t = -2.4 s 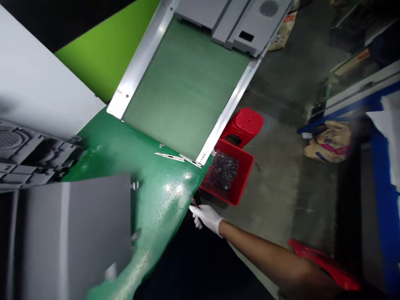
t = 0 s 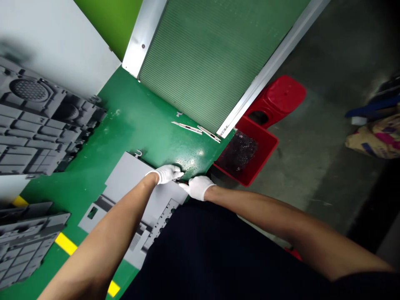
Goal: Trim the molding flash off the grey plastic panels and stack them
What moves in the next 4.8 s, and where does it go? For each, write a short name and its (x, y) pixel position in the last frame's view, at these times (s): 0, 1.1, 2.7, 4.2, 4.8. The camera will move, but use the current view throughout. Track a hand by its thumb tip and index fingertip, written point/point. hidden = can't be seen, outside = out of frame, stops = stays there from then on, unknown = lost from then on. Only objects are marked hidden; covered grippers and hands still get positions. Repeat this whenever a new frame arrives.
grey plastic panel: (132, 212) (129, 213) (128, 205) stops
red and black side cutters: (186, 182) (183, 181) (190, 176) (144, 162) (143, 162)
left hand: (187, 176)/(176, 178) (185, 176)/(174, 178) (143, 150)/(138, 156) (139, 153)/(139, 158) (140, 152)/(138, 157)
right hand: (180, 187)/(190, 188) (177, 184)/(189, 187) (185, 177)/(192, 187) (137, 163)/(152, 169) (136, 166)/(149, 169)

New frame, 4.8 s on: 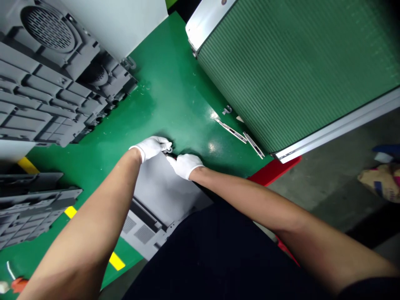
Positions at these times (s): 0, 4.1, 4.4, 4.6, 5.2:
grey plastic panel: (156, 204) outside outside outside outside
red and black side cutters: (173, 156) (208, 174) stops
slim metal trimming knife: (231, 131) (214, 139) (184, 190) (168, 296) outside
left hand: (174, 146)/(170, 150) outside outside outside outside
right hand: (168, 161)/(177, 165) (217, 149)/(213, 150) (180, 226)/(183, 220) outside unknown

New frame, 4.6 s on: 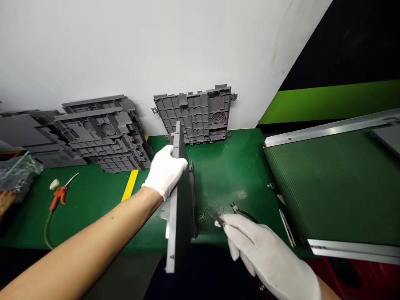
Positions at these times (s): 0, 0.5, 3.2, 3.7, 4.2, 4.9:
grey plastic panel: (181, 200) (184, 213) (172, 210) (172, 210) (172, 214) (150, 197)
slim metal trimming knife: (221, 222) (200, 247) hidden hidden (192, 247) (169, 174)
left hand: (183, 167)/(181, 162) (182, 174)/(175, 167) (175, 179)/(170, 167) (175, 178)/(170, 166) (176, 177)/(170, 166) (167, 133)/(162, 118)
right hand: (228, 225)/(231, 251) (208, 249)/(225, 268) unknown

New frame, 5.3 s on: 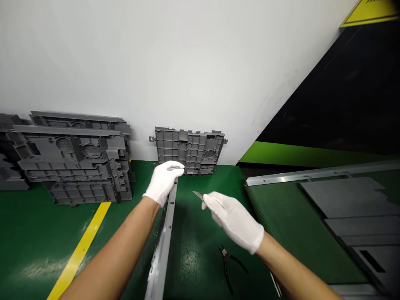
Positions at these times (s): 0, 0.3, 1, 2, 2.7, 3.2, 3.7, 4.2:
grey plastic panel: (162, 246) (157, 253) (142, 262) (144, 263) (148, 261) stops
slim metal trimming knife: (202, 198) (176, 193) (158, 192) (159, 194) (162, 195) stops
left hand: (185, 170)/(185, 166) (169, 171)/(169, 172) (151, 171)/(156, 177) (154, 173)/(156, 178) stops
right hand: (205, 195)/(204, 213) (178, 189)/(189, 202) (153, 193)/(174, 197) (157, 198)/(176, 199) (161, 200)/(181, 201) (163, 200)/(182, 202) stops

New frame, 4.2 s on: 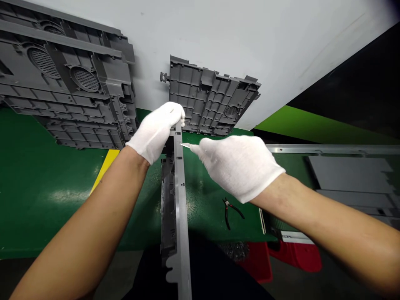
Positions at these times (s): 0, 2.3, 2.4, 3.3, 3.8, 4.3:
grey plastic panel: (177, 208) (248, 228) (247, 218) (208, 225) (197, 235) (188, 243)
slim metal trimming knife: (191, 147) (278, 195) (261, 205) (283, 214) (251, 259) outside
right hand: (195, 150)/(213, 157) (260, 223)/(273, 219) (250, 235)/(261, 229) (287, 216)/(267, 225) (255, 260)/(250, 282) outside

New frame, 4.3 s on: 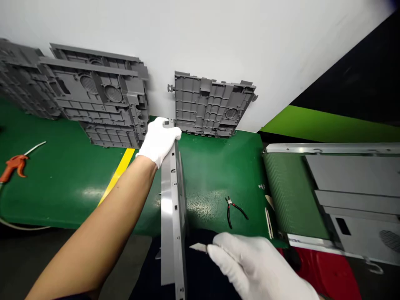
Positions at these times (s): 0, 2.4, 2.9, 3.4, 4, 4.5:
grey plastic panel: (173, 208) (189, 208) (190, 208) (188, 210) (185, 211) (175, 189)
slim metal trimming knife: (206, 248) hidden hidden (227, 249) (224, 185) (187, 131)
left hand: (180, 137)/(173, 128) (195, 138)/(187, 126) (197, 137)/(188, 126) (194, 139)/(186, 125) (190, 138)/(185, 124) (178, 110)/(180, 126)

